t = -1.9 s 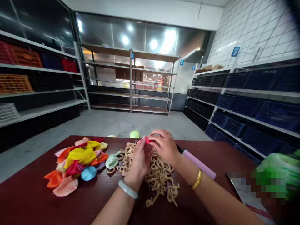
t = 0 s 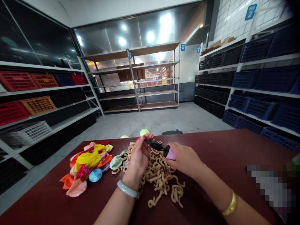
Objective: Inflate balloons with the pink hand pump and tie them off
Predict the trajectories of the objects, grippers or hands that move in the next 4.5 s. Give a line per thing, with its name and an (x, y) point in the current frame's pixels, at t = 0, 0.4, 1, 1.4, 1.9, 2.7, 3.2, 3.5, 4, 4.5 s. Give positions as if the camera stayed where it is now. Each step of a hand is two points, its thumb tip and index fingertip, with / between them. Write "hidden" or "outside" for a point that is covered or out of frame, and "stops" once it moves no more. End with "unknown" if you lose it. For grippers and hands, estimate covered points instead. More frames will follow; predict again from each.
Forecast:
pink-red Happy Birthday balloon: (140, 140) (140, 141) (140, 141) (143, 141) (140, 142) (134, 143) (127, 142) (122, 142) (120, 143) (126, 145)
left hand: (144, 136)/(147, 135) (149, 139)/(153, 137) (145, 138)/(148, 136) (151, 140)/(152, 138) (147, 139)/(152, 140) (144, 138)/(144, 140) (135, 135)/(135, 139) (133, 135)/(133, 139) (128, 135)/(130, 139) (135, 137)/(137, 140)
right hand: (167, 158)/(168, 148) (167, 159)/(167, 148) (166, 161)/(167, 154) (167, 160)/(168, 152) (165, 161)/(165, 147) (167, 164)/(167, 152) (168, 164)/(168, 153) (167, 162)/(171, 154) (169, 167)/(170, 157) (177, 164)/(179, 158)

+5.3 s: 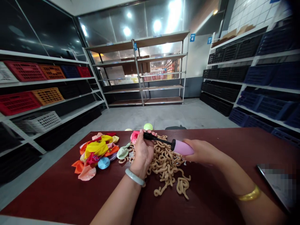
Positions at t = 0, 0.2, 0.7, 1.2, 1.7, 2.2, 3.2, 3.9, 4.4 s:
pink-red Happy Birthday balloon: (135, 136) (133, 136) (133, 136) (138, 138) (128, 137) (134, 137) (124, 129) (127, 132) (141, 136)
pink hand pump with black nozzle: (186, 149) (187, 148) (187, 149) (188, 148) (183, 147) (181, 149) (185, 150) (189, 150) (194, 151)
left hand: (144, 129)/(145, 132) (142, 129)/(143, 130) (141, 128)/(143, 130) (148, 132)/(150, 133) (138, 130)/(139, 132) (146, 132)/(148, 134) (134, 127)/(134, 129) (135, 126)/(137, 128) (154, 133)/(157, 134)
right hand: (184, 157)/(186, 151) (185, 156)/(187, 151) (186, 157)/(186, 151) (188, 157)/(188, 151) (182, 153)/(184, 147) (180, 155)/(182, 149) (186, 159)/(185, 153) (190, 159)/(186, 154) (194, 159)/(191, 151)

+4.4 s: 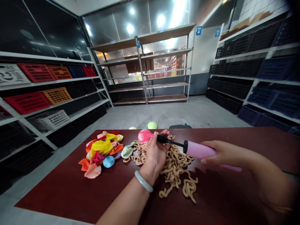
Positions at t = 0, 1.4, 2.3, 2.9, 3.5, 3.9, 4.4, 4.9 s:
pink-red Happy Birthday balloon: (145, 136) (141, 130) (128, 130) (120, 125) (135, 131) (131, 127) (121, 133) (138, 125)
pink hand pump with black nozzle: (202, 152) (190, 150) (187, 147) (185, 145) (183, 148) (186, 150) (199, 144) (190, 148)
left hand: (159, 133)/(162, 133) (159, 131)/(161, 133) (147, 128)/(149, 132) (140, 125)/(142, 128) (159, 131)/(157, 134) (157, 130)/(155, 132) (147, 128)/(149, 131) (166, 131)/(165, 135)
right hand: (203, 161)/(199, 152) (189, 162)/(185, 154) (183, 152)/(187, 144) (180, 150)/(185, 143) (179, 153)/(183, 146) (178, 153)/(179, 143) (188, 147)/(190, 138) (178, 152)/(183, 142)

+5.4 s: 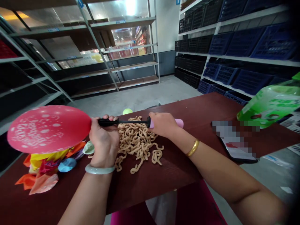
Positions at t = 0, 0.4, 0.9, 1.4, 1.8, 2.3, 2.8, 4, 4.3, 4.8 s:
pink-red Happy Birthday balloon: (50, 129) (72, 125) (31, 128) (69, 120) (27, 123) (69, 121) (35, 122) (12, 129) (32, 132) (63, 126)
pink hand pump with black nozzle: (157, 122) (152, 128) (153, 125) (149, 128) (151, 126) (149, 128) (152, 126) (150, 127) (152, 128) (148, 130)
left hand: (99, 117)/(99, 120) (126, 117)/(126, 121) (81, 114)/(83, 120) (122, 116)/(124, 122) (90, 115)/(89, 119) (117, 117)/(120, 121) (97, 113)/(99, 118) (84, 116)/(85, 120) (97, 116)/(98, 120) (120, 120)/(123, 123)
right hand: (149, 128)/(152, 119) (143, 132)/(146, 124) (145, 130)/(150, 122) (141, 133)/(146, 125) (144, 132)/(149, 123) (144, 133)/(150, 126) (144, 131)/(150, 123) (144, 131)/(150, 126) (146, 132)/(150, 126) (140, 134)/(145, 128)

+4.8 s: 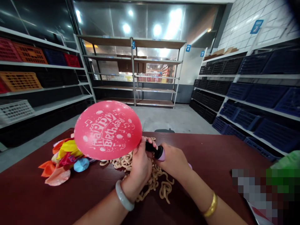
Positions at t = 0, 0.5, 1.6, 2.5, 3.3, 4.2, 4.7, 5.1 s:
pink-red Happy Birthday balloon: (108, 130) (75, 123) (119, 131) (109, 129) (105, 127) (97, 139) (69, 127) (88, 131)
pink hand pump with black nozzle: (166, 156) (172, 152) (182, 152) (179, 153) (171, 153) (172, 153) (174, 152) (171, 154)
left hand: (147, 138)/(148, 141) (122, 126)/(120, 129) (125, 126)/(125, 131) (122, 124)/(126, 128) (145, 132)/(145, 135) (149, 137)/(150, 139) (122, 125)/(122, 130) (133, 130)/(133, 133)
right hand: (156, 156)/(161, 152) (161, 153)/(167, 147) (165, 150)/(170, 141) (161, 153)/(166, 146) (156, 155)/(162, 147) (159, 155)/(164, 149) stops

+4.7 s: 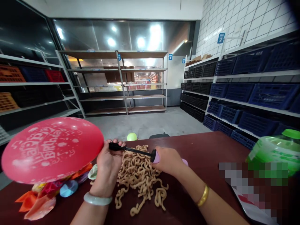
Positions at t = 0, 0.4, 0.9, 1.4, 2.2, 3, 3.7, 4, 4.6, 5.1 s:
pink-red Happy Birthday balloon: (53, 150) (74, 151) (87, 151) (60, 145) (97, 142) (100, 136) (130, 130) (128, 132) (124, 132) (122, 122)
pink hand pump with black nozzle: (162, 158) (159, 161) (157, 162) (159, 162) (157, 163) (187, 157) (184, 166) stops
left hand: (111, 139)/(112, 143) (123, 142)/(122, 145) (135, 146)/(136, 149) (111, 141)/(111, 144) (134, 146)/(136, 148) (128, 142)/(132, 135) (151, 153)/(154, 147) (143, 148)/(148, 145) (146, 149)/(150, 145) (150, 150)/(152, 146)
right hand: (151, 163)/(157, 155) (152, 164)/(157, 157) (149, 164)/(154, 157) (153, 163)/(158, 156) (150, 166)/(147, 152) (174, 157)/(177, 150) (151, 157)/(151, 159) (159, 152)/(156, 155) (153, 153)/(151, 153) (149, 155)/(152, 158)

